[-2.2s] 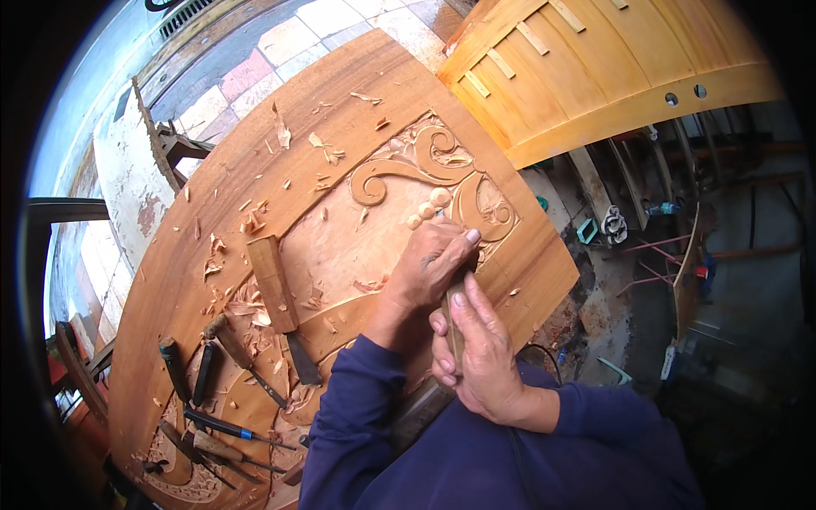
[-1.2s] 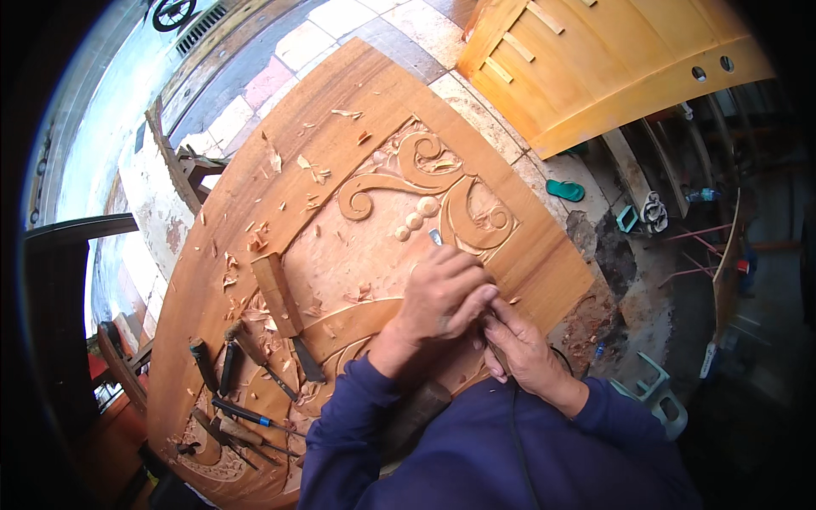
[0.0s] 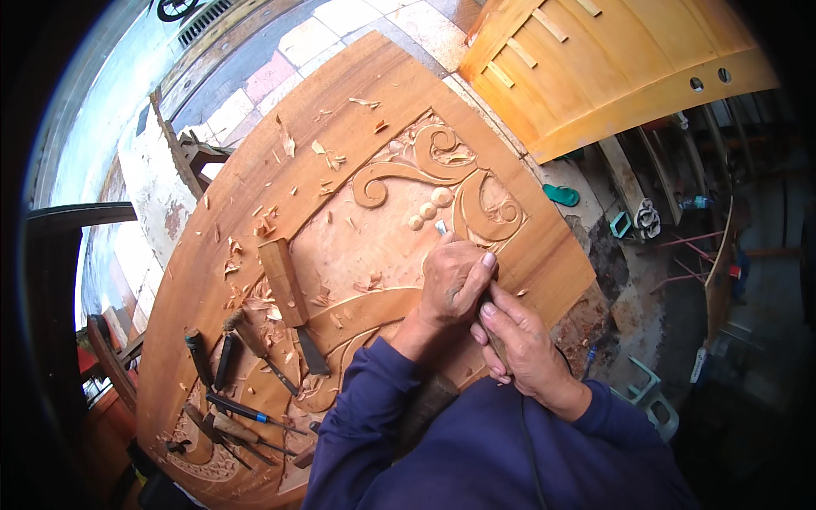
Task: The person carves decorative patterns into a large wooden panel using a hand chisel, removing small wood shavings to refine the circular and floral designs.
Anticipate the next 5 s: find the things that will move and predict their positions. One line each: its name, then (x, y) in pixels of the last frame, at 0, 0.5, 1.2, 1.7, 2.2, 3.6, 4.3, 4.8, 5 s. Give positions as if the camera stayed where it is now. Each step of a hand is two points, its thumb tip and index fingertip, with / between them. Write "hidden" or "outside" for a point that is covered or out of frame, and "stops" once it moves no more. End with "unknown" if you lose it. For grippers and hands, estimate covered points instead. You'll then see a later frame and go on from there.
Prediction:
chisel with brown wooden handle: (483, 303) (484, 297) (475, 309) (465, 304) (484, 291) (492, 298) (487, 294) (475, 306) (446, 304)
left hand: (491, 258)/(483, 278) (495, 253)/(485, 274) (482, 263)/(473, 281) (476, 258)/(470, 276) (492, 255)/(479, 268) (501, 250)/(491, 269) (497, 243)/(485, 264) (489, 247)/(476, 267) (459, 234)/(463, 258)
right hand: (488, 309)/(475, 281) (493, 299)/(477, 273) (477, 311)/(465, 282) (469, 307)/(457, 274) (490, 299)/(472, 277) (502, 296)/(486, 271) (493, 290)/(480, 265) (482, 296)/(471, 266) (450, 291)/(447, 262)

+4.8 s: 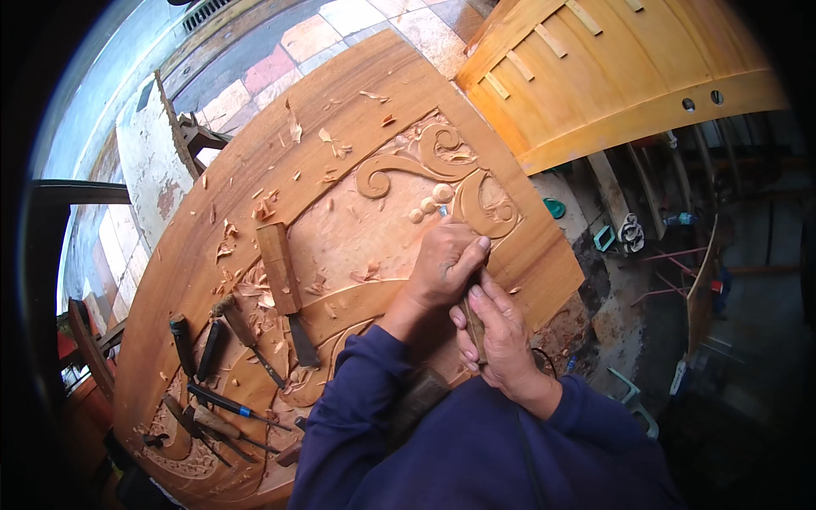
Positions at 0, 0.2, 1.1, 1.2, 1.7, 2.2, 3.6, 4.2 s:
chisel with brown wooden handle: (469, 300) (441, 296) (503, 253) (496, 264) (513, 290) (524, 289) (396, 157) (409, 165)
left hand: (485, 242)/(470, 262) (458, 227)/(459, 252) (506, 245)/(505, 232) (498, 253)/(499, 238) (403, 229)/(406, 196) (432, 182)/(434, 170) (357, 257)/(333, 228) (356, 255)/(330, 226)
right hand: (477, 288)/(466, 261) (446, 282)/(442, 256) (513, 263)/(489, 248) (504, 273)/(482, 259) (530, 313)/(515, 282) (536, 309)/(528, 277) (389, 140)/(375, 104) (406, 152)/(388, 111)

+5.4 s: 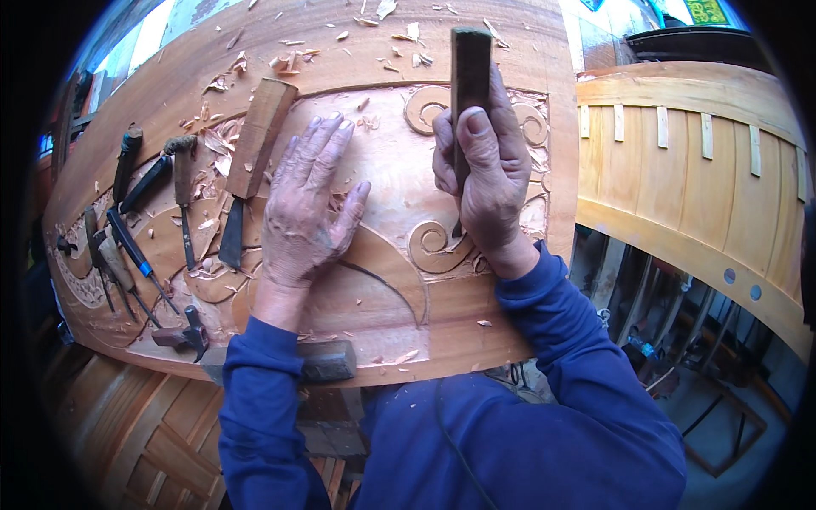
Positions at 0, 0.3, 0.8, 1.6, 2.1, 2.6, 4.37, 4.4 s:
chisel with brown wooden handle: (467, 115) (404, 124) (445, 110) (410, 124) (552, 175) (514, 379) (161, 203) (161, 203)
narrow gouge with black handle: (143, 187) (143, 187) (143, 187) (143, 187) (143, 187) (143, 187) (255, 82) (309, 91)
right hand: (477, 116)/(476, 57) (401, 144)/(386, 80) (449, 87)/(436, 47) (413, 136)/(411, 72) (594, 136)/(560, 86) (591, 317)/(603, 206) (526, 253)/(533, 201) (532, 250)/(535, 198)

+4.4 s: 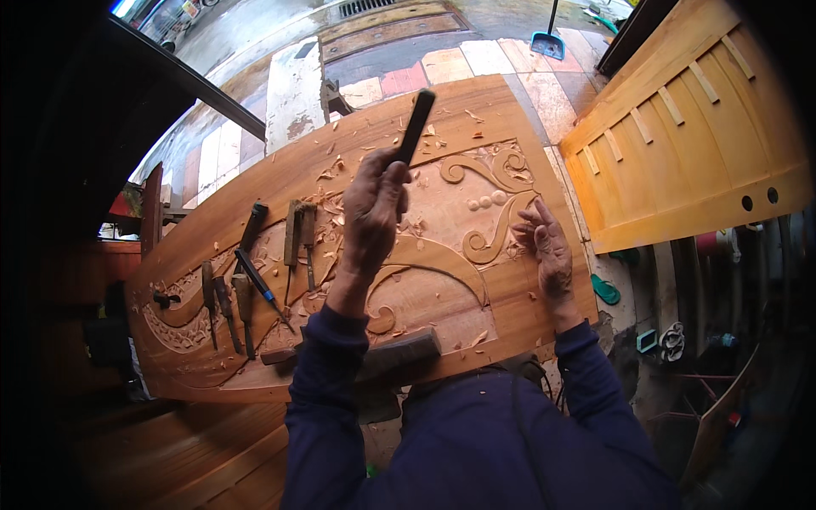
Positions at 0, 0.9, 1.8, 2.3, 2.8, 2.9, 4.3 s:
narrow gouge with black handle: (404, 153) (533, 176) (503, 165) (509, 166) (511, 167) (509, 167) (490, 163)
left hand: (396, 169)/(400, 159) (468, 104)/(492, 108) (503, 104)/(513, 104) (474, 98)/(492, 96) (510, 115)/(518, 111) (511, 115)/(515, 112) (520, 40)/(543, 57)
right hand: (538, 228)/(534, 203) (550, 144)/(543, 131) (511, 141)/(502, 140) (527, 138)/(500, 127) (526, 141)/(510, 159) (521, 143)/(508, 156) (499, 142)/(480, 137)

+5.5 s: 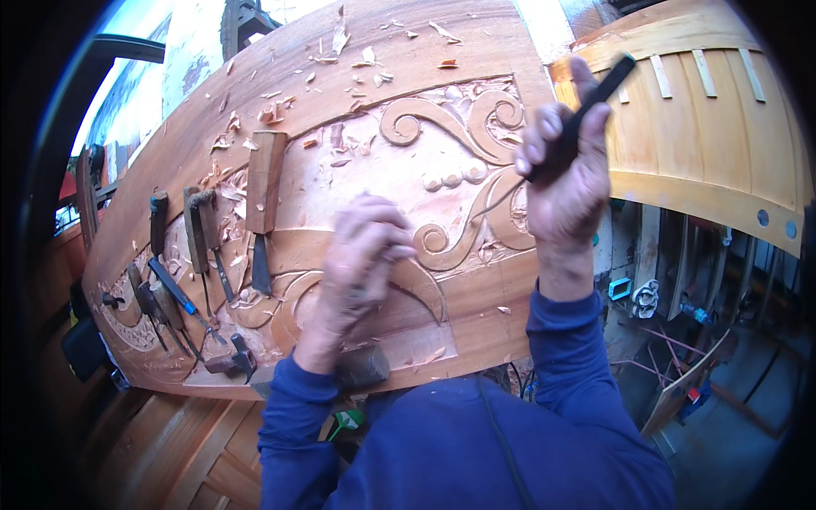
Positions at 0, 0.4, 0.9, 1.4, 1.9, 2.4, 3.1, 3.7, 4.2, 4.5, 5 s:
narrow gouge with black handle: (561, 143) (557, 271) (514, 314) (495, 316) (352, 194) (417, 222) (374, 172) (453, 204) (444, 208) (459, 271) (368, 192)
left hand: (405, 254)/(400, 245) (386, 229)/(362, 180) (390, 220)/(367, 175) (391, 213)/(363, 170) (383, 211)/(359, 176) (383, 208)/(360, 169) (377, 209)/(355, 172) (379, 208)/(358, 168) (377, 210)/(359, 170) (377, 209)/(357, 171) (375, 211)/(355, 176)
right hand: (624, 117)/(563, 72) (636, 312)/(543, 260) (583, 373)/(488, 307) (558, 370)/(473, 294) (312, 159)/(346, 193) (427, 185)/(409, 223) (331, 116)/(352, 152) (480, 172)/(431, 185) (489, 178)/(420, 207) (505, 283)/(431, 262) (313, 121)/(346, 177)

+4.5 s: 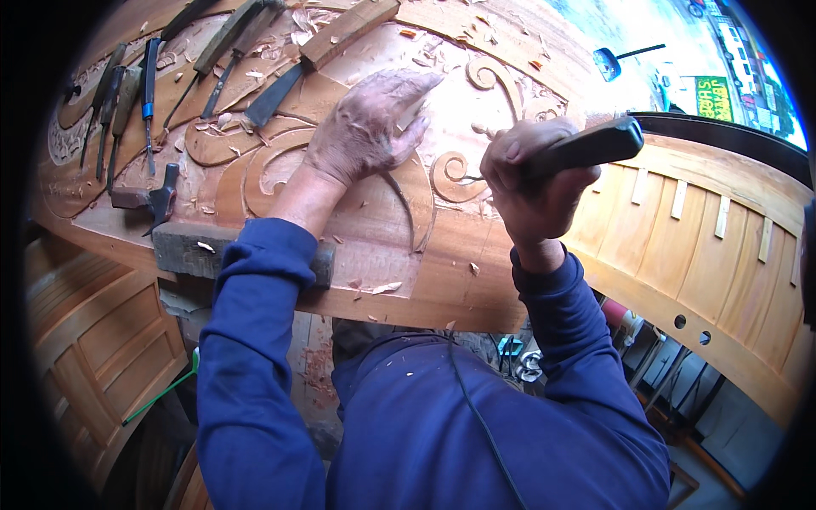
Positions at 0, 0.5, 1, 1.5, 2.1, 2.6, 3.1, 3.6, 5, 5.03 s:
narrow gouge with black handle: (548, 158) (475, 82) (517, 96) (506, 100) (450, 80) (460, 66) (492, 73) (459, 70) (455, 64) (452, 66)
left hand: (426, 117)/(441, 76) (422, 118)/(435, 78) (423, 114)/(437, 77) (424, 115)/(442, 73) (421, 118)/(426, 79) (423, 118)/(433, 77) (419, 118)/(435, 79) (418, 118)/(424, 78) stops
right hand: (595, 171)/(511, 150) (493, 13)/(472, 61) (565, 77)/(483, 97) (537, 69)/(475, 105) (446, 15)/(439, 61) (464, 18)/(450, 57) (508, 27)/(469, 46) (455, 22)/(430, 56) (455, 28)/(434, 56) (452, 29)/(432, 57)

